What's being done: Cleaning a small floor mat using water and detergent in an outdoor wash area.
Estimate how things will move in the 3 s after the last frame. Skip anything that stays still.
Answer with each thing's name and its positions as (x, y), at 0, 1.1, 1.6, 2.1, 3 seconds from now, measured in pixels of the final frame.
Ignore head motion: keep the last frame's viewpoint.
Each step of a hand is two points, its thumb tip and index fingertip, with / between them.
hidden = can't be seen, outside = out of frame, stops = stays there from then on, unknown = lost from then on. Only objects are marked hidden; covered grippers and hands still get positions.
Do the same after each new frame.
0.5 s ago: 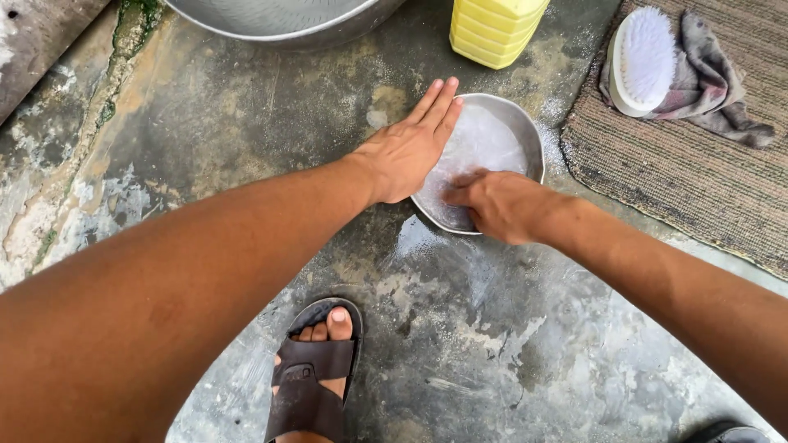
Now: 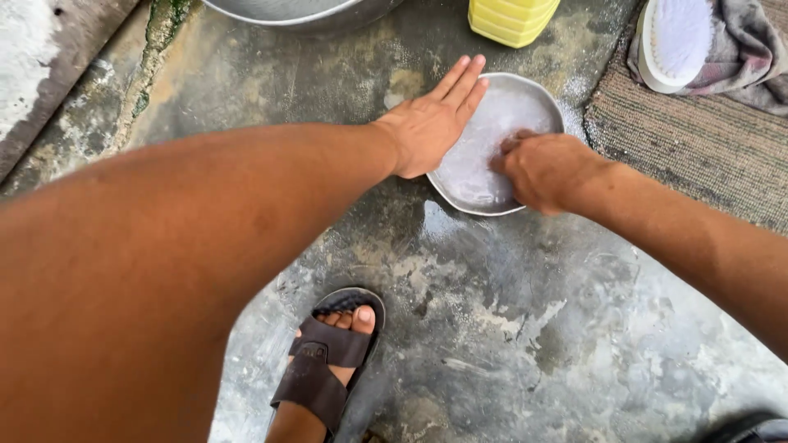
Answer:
left hand: (414, 128)/(481, 73) (419, 129)/(482, 74) (409, 116)/(478, 63) (418, 143)/(491, 88) (424, 139)/(491, 85)
right hand: (511, 174)/(493, 167) (488, 181)/(455, 175) (498, 170)/(480, 166) (476, 195)/(456, 179) (479, 194)/(465, 176)

